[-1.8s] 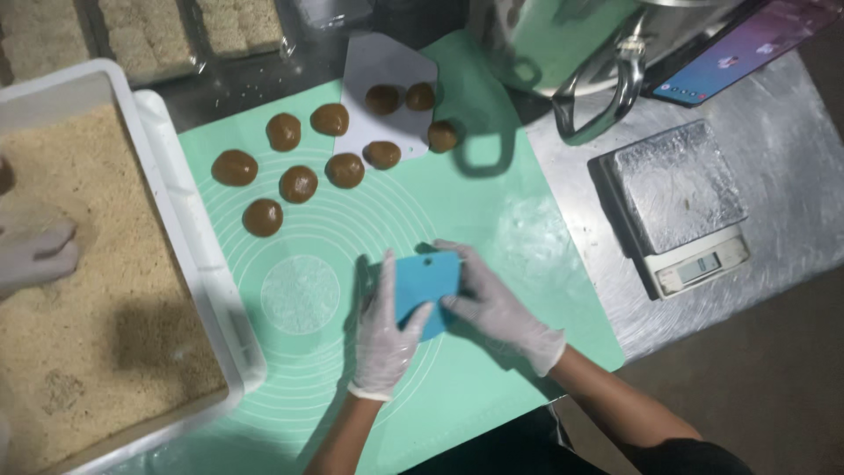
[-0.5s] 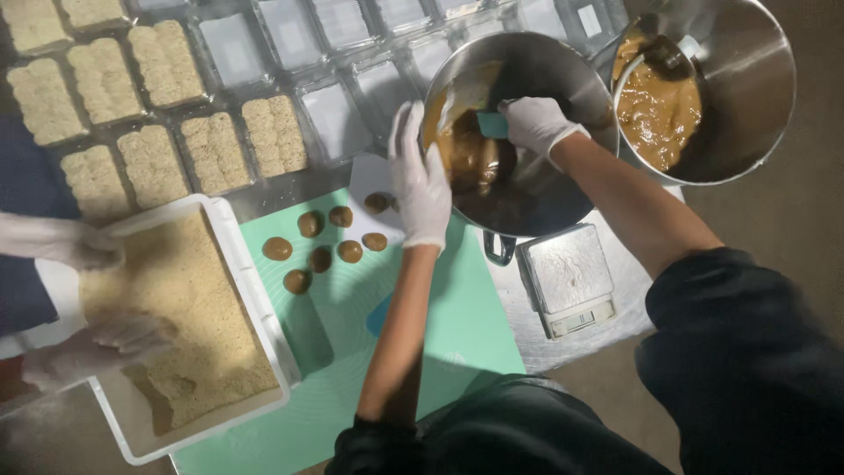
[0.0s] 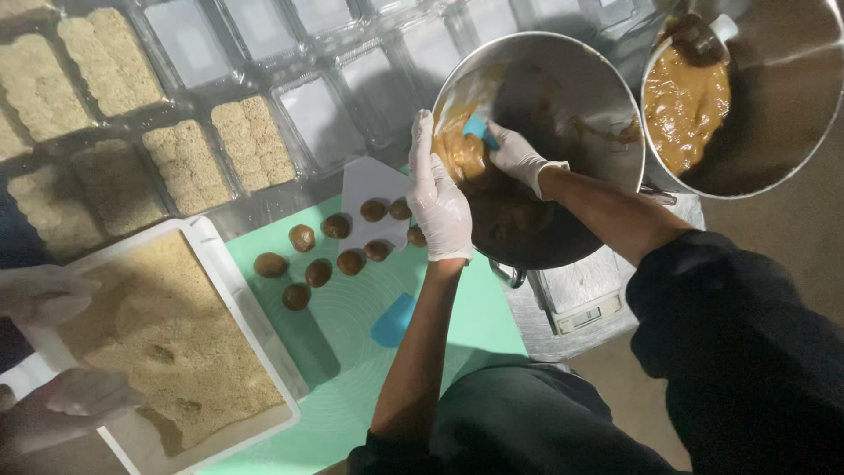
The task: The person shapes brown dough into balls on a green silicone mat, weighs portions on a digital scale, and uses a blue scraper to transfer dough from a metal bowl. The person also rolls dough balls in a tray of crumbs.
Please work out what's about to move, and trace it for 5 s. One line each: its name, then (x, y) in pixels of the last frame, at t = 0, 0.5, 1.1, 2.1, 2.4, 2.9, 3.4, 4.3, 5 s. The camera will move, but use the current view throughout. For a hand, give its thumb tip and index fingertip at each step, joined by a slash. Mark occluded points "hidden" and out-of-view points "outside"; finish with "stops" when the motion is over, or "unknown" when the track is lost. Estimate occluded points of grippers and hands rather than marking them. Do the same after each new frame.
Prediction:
blue rectangular dough scraper: (480, 131) (497, 154) (537, 209) hidden hidden (511, 143) (484, 177) (572, 184) (520, 215)
large steel pot with black handles: (538, 149) (538, 146) (533, 152) (528, 156) (528, 156) (525, 143) (531, 145) (534, 148) (543, 177)
large lump of brown dough: (462, 153) (465, 171) (552, 149) (458, 339) (480, 320) (467, 312) (467, 312) (467, 312) (478, 305)
left hand: (432, 156)/(423, 117) (431, 152)/(424, 118) (433, 157)/(430, 130) (426, 344)/(447, 330) (457, 331)/(451, 321) (442, 201)/(418, 151) (439, 180)/(432, 145) (424, 174)/(414, 146) (462, 331)/(459, 312)
right hand: (483, 150)/(476, 121) (460, 187)/(447, 191) (576, 152)/(544, 127) (490, 353)/(481, 341) (544, 303)/(504, 292) (529, 145)/(525, 123) (486, 195)/(480, 176) (639, 157)/(616, 144) (545, 221)/(543, 200)

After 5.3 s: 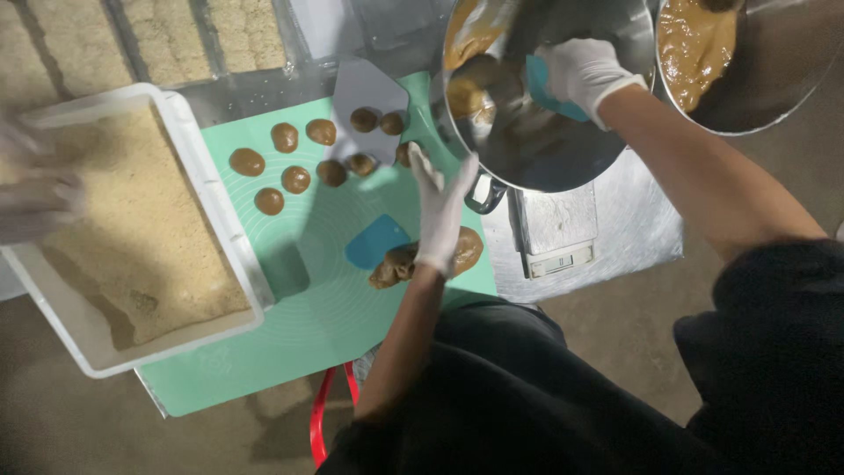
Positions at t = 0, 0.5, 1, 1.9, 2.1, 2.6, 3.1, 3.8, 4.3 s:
blue rectangular dough scraper: (547, 87) (512, 123) (447, 117) (459, 85) (462, 104) (504, 61) (469, 53) outside (647, 210)
large steel pot with black handles: (547, 82) (528, 52) (527, 61) (535, 76) (526, 84) (531, 88) (526, 93) (503, 68) (500, 61)
left hand: (480, 168)/(410, 150) (467, 114)/(399, 100) (457, 117)/(409, 103) (442, 7)/outside (436, 25)/(440, 2) outside outside outside (457, 63)/(462, 29)
right hand: (552, 78)/(545, 62) (505, 125)/(506, 106) (442, 115)/(435, 97) (446, 98)/(446, 69) (460, 101)/(447, 57) (495, 56)/(510, 43) (463, 42)/(475, 17) outside (615, 140)/(615, 129)

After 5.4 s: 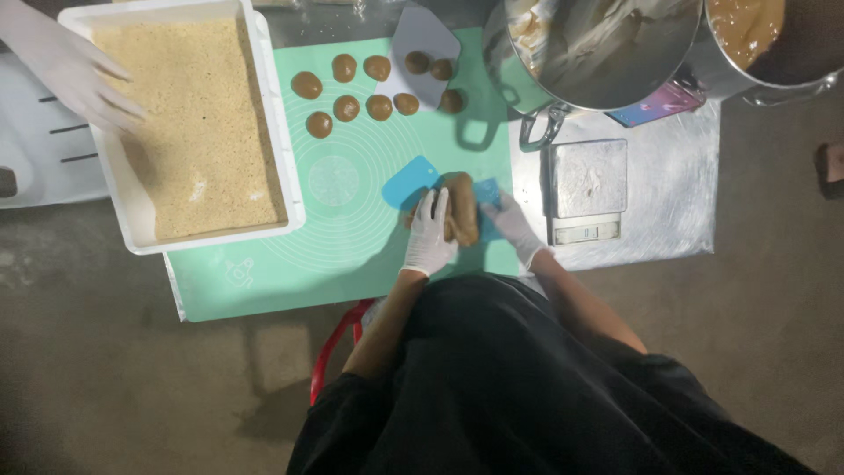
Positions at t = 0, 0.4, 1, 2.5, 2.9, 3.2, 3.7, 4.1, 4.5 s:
blue rectangular dough scraper: (488, 207) (449, 224) (466, 215) (437, 210) (439, 182) (430, 207) (396, 244) (564, 304) (571, 322)
blue rounded dough scraper: (409, 182) (421, 172) (426, 166) (490, 143) stops
large lump of brown dough: (455, 208) (443, 210) (440, 208) (433, 204) (452, 194) stops
portion of brown dough: hidden hidden hidden hidden (404, 230) (406, 241) (364, 247) (623, 207) (602, 204)
left hand: (456, 240)/(440, 191) (426, 191)/(402, 164) (433, 160)/(425, 140) (414, 229)/(411, 211) (412, 237)/(395, 208) (418, 250)/(394, 207) (373, 237)/(349, 217) (626, 207)/(620, 183) (552, 181)/(555, 167)
right hand: (483, 204)/(481, 189) (466, 238)/(450, 208) (473, 226)/(467, 204) (446, 223)/(449, 208) (437, 194)/(445, 181) (439, 214)/(446, 195) (409, 262)/(413, 237) (555, 311)/(571, 296) (564, 325)/(581, 317)

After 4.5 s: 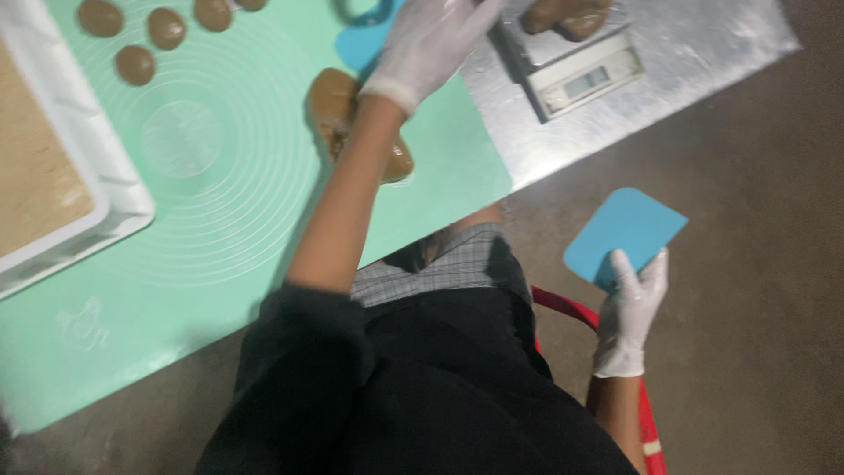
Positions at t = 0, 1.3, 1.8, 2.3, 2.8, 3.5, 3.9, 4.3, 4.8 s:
blue rectangular dough scraper: (624, 239) (266, 90) (403, 228) (577, 182) (333, 114) (319, 117) (271, 182) (602, 127) (700, 221)
large lump of brown dough: (353, 125) (353, 125) (353, 125) (353, 125) (339, 158) (373, 137) stops
left hand: (474, 18)/(470, 4) (278, 208)/(258, 194) unknown
right hand: (615, 247)/(635, 224) (283, 114)/(262, 36) (423, 244)/(413, 183) (579, 196)/(612, 137) (363, 129)/(328, 50) (351, 135)/(306, 73) (290, 202)/(276, 128) (595, 149)/(659, 82) (689, 232)/(756, 208)

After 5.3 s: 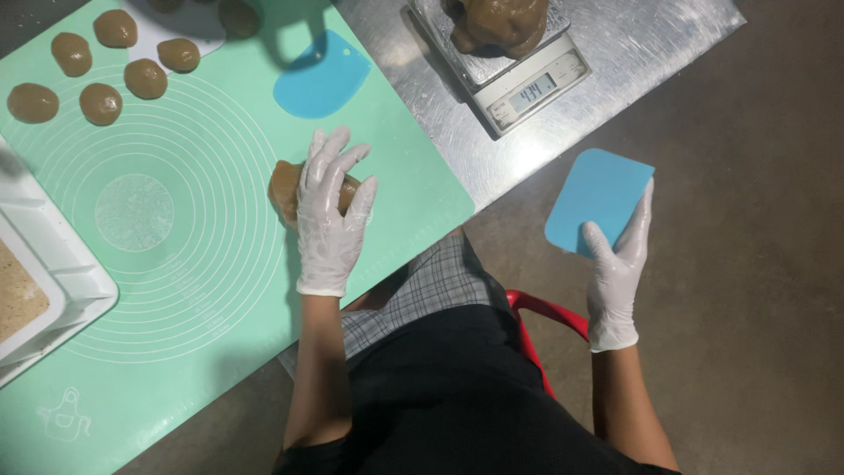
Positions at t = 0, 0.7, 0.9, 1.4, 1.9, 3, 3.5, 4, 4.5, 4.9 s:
blue rectangular dough scraper: (597, 202) (589, 36) outside (453, 1) outside (814, 139) outside outside (410, 158) (415, 167)
portion of brown dough: (501, 24) (494, 3) (480, 14) (486, 11) (493, 7) hidden outside (480, 0) (497, 10) (497, 10)
small piece of brown dough: hidden hidden hidden (482, 69) (203, 156) hidden hidden (458, 46) (349, 181) (393, 204)
left hand: (379, 182)/(367, 152) (496, 34)/(451, 3) (475, 37)/(456, 16) (485, 79)/(472, 66) (197, 155)/(208, 130) unknown
right hand: (583, 226)/(647, 181) (598, 77)/(648, 14) (542, 19)/outside (487, 5)/outside outside (766, 172)/outside (532, 8)/outside outside (409, 203)/(406, 133) (414, 220)/(387, 186)

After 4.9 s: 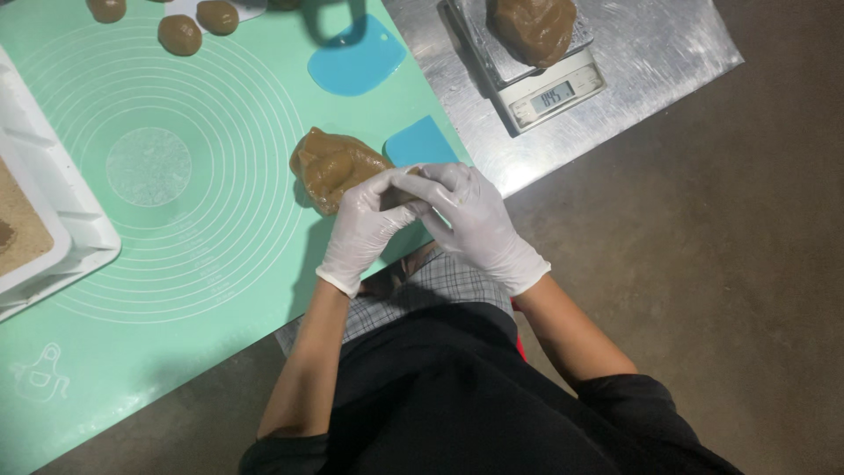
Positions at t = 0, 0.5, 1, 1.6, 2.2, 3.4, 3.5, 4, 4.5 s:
blue rectangular dough scraper: (422, 149) (422, 149) (422, 149) (422, 149) (422, 149) (422, 149) (422, 149) (422, 149) (429, 167)
portion of brown dough: (534, 26) (534, 26) (534, 26) (534, 26) (534, 26) (532, 2) outside (147, 291) (85, 340)
small piece of brown dough: (404, 193) (408, 210) (325, 209) (281, 188) hidden hidden hidden hidden hidden
left hand: (424, 207)/(425, 175) (419, 221)/(425, 201) (331, 208)/(344, 204) (281, 206)/(273, 181) (247, 192)/(237, 160) (255, 195)/(260, 181) (256, 194)/(256, 179) (181, 269)/(123, 243) (247, 266)/(182, 238)
right hand: (421, 213)/(402, 173) (428, 221)/(418, 196) (503, 196)/(499, 196) (591, 58)/(620, 2) (716, 143)/(797, 104) (554, 1)/outside outside (275, 207)/(239, 86) (411, 217)/(449, 134)

